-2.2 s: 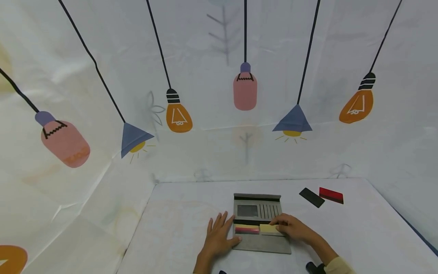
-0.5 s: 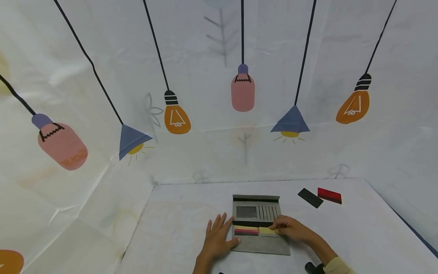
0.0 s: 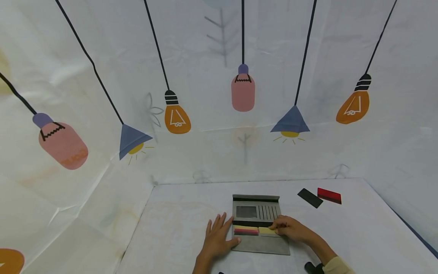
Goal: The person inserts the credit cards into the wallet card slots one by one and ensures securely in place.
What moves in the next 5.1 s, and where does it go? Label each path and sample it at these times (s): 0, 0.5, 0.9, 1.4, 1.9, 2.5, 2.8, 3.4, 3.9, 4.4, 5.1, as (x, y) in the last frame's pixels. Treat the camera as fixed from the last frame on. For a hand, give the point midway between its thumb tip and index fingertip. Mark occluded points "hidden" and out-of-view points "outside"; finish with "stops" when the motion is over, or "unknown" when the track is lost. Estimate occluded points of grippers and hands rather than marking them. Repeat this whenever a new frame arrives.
right hand: (275, 234) (275, 233) (278, 229) (308, 213) (321, 207) (321, 205) stops

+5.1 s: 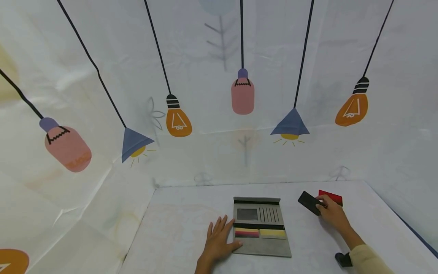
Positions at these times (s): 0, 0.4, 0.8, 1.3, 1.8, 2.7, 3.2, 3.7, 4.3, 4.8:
dark green card: (311, 203) (306, 204) (301, 206) (288, 211) (278, 218) (264, 222) (263, 226) (269, 229) (273, 231) (274, 231)
right hand: (321, 205) (316, 205) (311, 207) (297, 214) (287, 222) (273, 226) (271, 229) (274, 231) (277, 230) (278, 231)

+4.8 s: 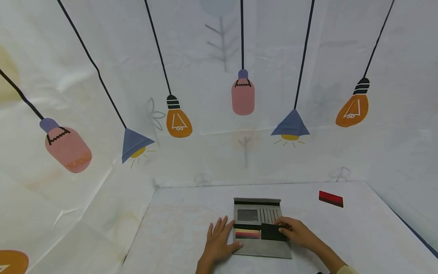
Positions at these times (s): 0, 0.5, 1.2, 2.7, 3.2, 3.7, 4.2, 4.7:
right hand: (278, 231) (277, 233) (278, 235) (277, 247) (277, 248) (276, 249) (270, 245) (269, 244)

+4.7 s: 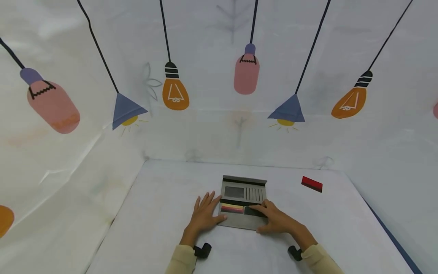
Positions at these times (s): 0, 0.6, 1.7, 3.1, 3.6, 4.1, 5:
right hand: (255, 222) (255, 223) (255, 227) (256, 227) (255, 227) (259, 225) (300, 204)

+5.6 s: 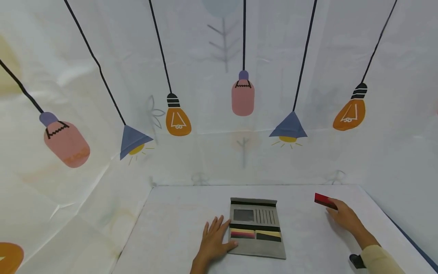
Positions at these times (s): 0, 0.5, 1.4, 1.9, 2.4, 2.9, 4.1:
red card with black stripe: (326, 202) (326, 201) (323, 205) (327, 209) (328, 208) (326, 208) (288, 213)
right hand: (333, 207) (335, 205) (333, 212) (335, 214) (335, 212) (335, 207) (295, 211)

